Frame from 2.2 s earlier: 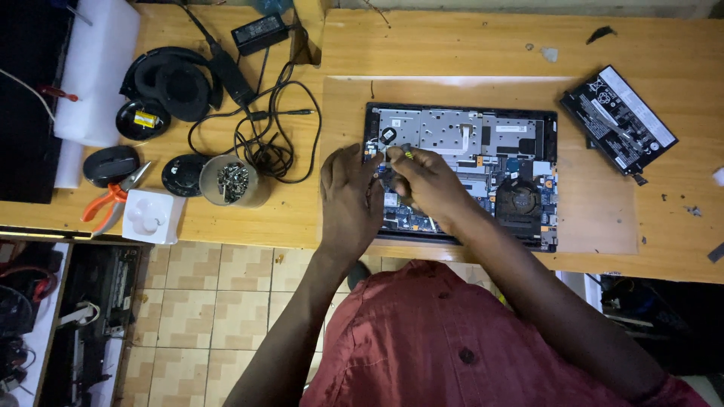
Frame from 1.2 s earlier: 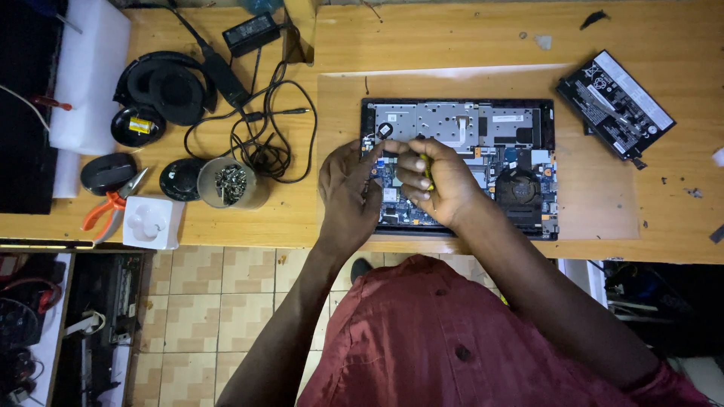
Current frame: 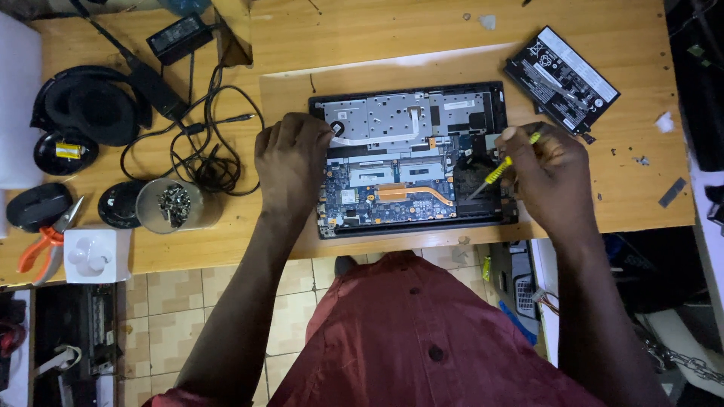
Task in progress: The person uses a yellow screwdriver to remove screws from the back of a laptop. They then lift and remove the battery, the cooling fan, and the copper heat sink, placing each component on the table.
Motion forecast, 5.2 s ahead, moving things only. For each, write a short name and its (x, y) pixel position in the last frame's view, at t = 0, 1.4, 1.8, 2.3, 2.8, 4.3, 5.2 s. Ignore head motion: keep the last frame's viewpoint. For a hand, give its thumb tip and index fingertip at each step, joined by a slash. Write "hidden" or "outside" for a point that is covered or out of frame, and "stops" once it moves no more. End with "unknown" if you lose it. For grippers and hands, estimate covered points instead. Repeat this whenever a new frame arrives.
yellow screwdriver: (502, 167) (408, 182) (384, 178) (386, 180) hidden (374, 184) (385, 201)
left hand: (328, 128)/(324, 131) (398, 221)/(371, 178) (391, 222)/(369, 186) (388, 213)/(369, 188) (371, 201)/(366, 179) (367, 192)/(368, 186) (368, 191)/(364, 180)
right hand: (510, 128)/(499, 150) (409, 179)/(409, 166) (384, 171)/(385, 161) (373, 190)/(371, 179) (360, 197)/(356, 177) (372, 182)/(365, 164) (387, 200)/(381, 188)

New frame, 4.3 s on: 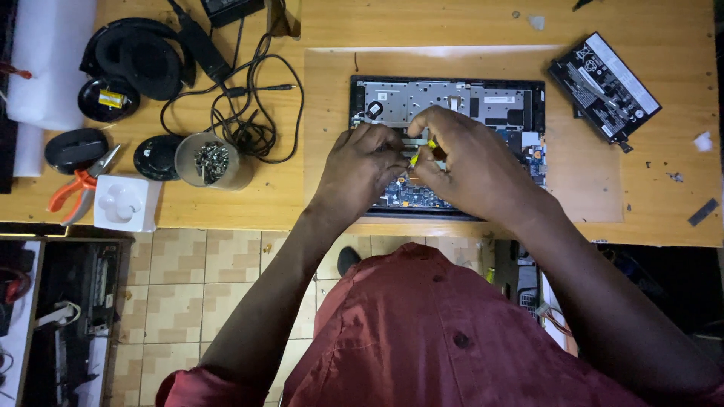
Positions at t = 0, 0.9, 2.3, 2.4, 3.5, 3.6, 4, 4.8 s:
yellow screwdriver: (420, 155) (428, 173) (411, 182) (411, 180) (414, 180) (422, 173) (477, 171) (474, 178)
left hand: (403, 169)/(404, 164) (402, 170)/(399, 158) (412, 209)/(403, 174) (412, 209)/(403, 176) (414, 208)/(404, 182) (414, 207)/(404, 183) (417, 203)/(408, 174) (428, 186)/(429, 170)
right hand: (418, 152)/(413, 133) (430, 172)/(426, 159) (413, 171)/(411, 171) (416, 172)/(411, 166) (416, 174)/(415, 165) (421, 175)/(417, 155) (483, 167)/(480, 169) (479, 177)/(480, 177)

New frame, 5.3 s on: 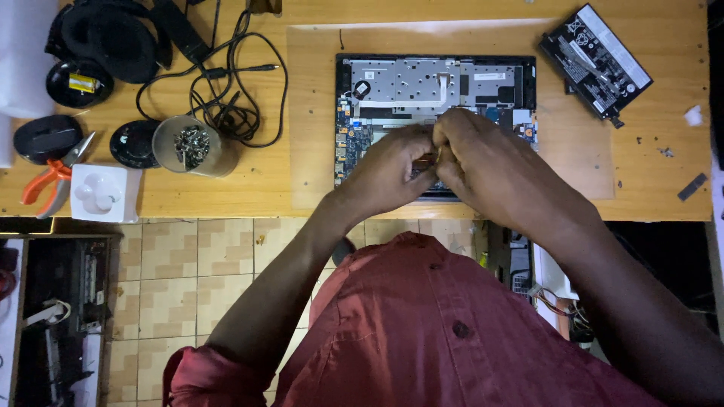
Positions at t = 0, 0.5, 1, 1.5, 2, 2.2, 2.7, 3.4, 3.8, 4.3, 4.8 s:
yellow screwdriver: (459, 155) (451, 156) (456, 151) (452, 154) (448, 157) (461, 149) (470, 140) (463, 138) (443, 143) (455, 136) (449, 141)
left hand: (440, 170)/(438, 166) (438, 162)/(431, 150) (453, 169)/(456, 130) (455, 165)/(443, 151) (454, 179)/(439, 115) (419, 168)/(420, 141) (427, 166)/(418, 150) stops
right hand: (447, 166)/(443, 151) (448, 173)/(442, 158) (463, 145)/(457, 129) (449, 146)/(453, 140) (463, 159)/(458, 154) (467, 157)/(463, 139) (480, 128)/(476, 127) (471, 127)/(469, 129) (436, 118)/(448, 127) (457, 105)/(456, 123) (454, 132)/(454, 132)

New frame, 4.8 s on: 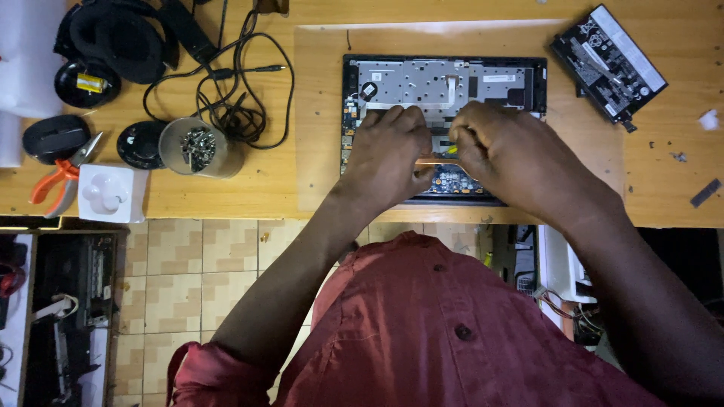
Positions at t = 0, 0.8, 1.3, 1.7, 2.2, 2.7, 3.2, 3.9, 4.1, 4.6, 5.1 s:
yellow screwdriver: (454, 148) (456, 141) (462, 142) (458, 145) (464, 139) (464, 139) (440, 154) (464, 134) (537, 151) (550, 176) (539, 165)
left hand: (430, 173)/(425, 151) (446, 170)/(446, 133) (399, 174)/(399, 151) (404, 179)/(398, 156) (405, 178)/(397, 160) (401, 187)/(398, 159) (401, 187)/(399, 159) (407, 180)/(397, 161) (406, 175)/(400, 158) (410, 174)/(403, 153) (412, 172)/(405, 151)
right hand: (459, 139)/(460, 139) (458, 155)/(453, 127) (467, 150)/(461, 122) (465, 135)/(459, 134) (469, 147)/(461, 124) (470, 138)/(465, 125) (442, 142)/(439, 146) (475, 123)/(467, 123) (570, 94)/(555, 123) (495, 192)/(538, 155) (483, 189)/(531, 150)

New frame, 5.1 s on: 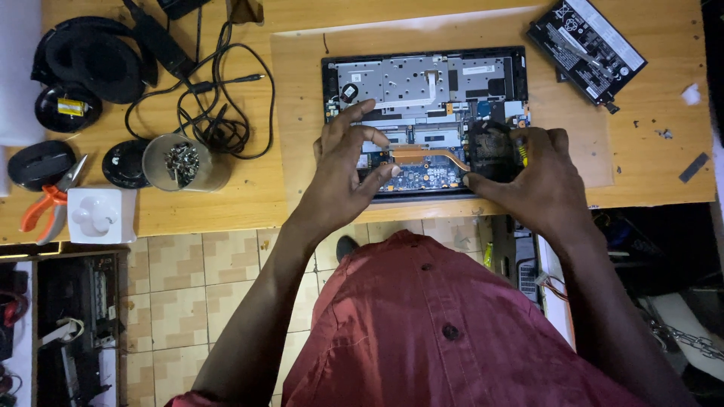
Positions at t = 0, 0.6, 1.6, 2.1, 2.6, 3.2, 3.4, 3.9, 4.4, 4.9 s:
yellow screwdriver: (524, 154) (535, 158) (533, 169) (533, 168) (532, 168) (540, 165) (556, 161) (648, 75) (645, 62) (553, 156)
black cooling fan with copper heat sink: (492, 150) (501, 154) (502, 148) (501, 148) (502, 148) (508, 145) (522, 140) (612, 59) (606, 53) (605, 52)
left hand: (396, 170)/(388, 150) (416, 184)/(397, 154) (454, 137)/(467, 126) (447, 136)/(469, 123) (454, 131)/(465, 123) (478, 121)/(484, 106) (455, 114)/(457, 94) (402, 156)/(399, 128) (389, 173)/(379, 142) (400, 180)/(371, 126)
right hand: (470, 181)/(516, 139) (482, 182)/(533, 142) (483, 180)/(531, 141) (486, 180)/(531, 139) (485, 181)/(532, 141) (491, 176)/(537, 140) (505, 170)/(551, 134) (587, 84)/(643, 61) (574, 70)/(650, 50) (520, 164)/(543, 163)

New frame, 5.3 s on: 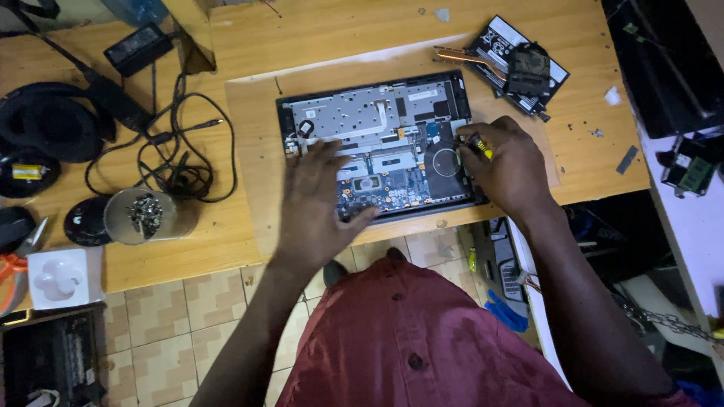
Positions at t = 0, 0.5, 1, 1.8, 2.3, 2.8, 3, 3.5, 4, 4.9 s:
yellow screwdriver: (482, 147) (483, 142) (499, 131) (518, 145) (484, 147) (451, 137) (447, 135) (451, 130) (441, 127) (439, 132)
left hand: (380, 209)/(350, 158) (443, 156)/(450, 132) (457, 144)/(453, 124) (455, 143)/(444, 135) (431, 171)/(426, 127) (423, 177)/(416, 132) (422, 177)/(419, 135) stops
right hand: (463, 149)/(459, 131) (466, 142)/(461, 127) (474, 139)/(465, 129) (546, 114)/(513, 133) (465, 153)/(455, 133) (441, 150)/(440, 131) (437, 147)/(437, 127) (427, 137)/(438, 137) (424, 141)/(431, 141) (424, 140)/(432, 142)

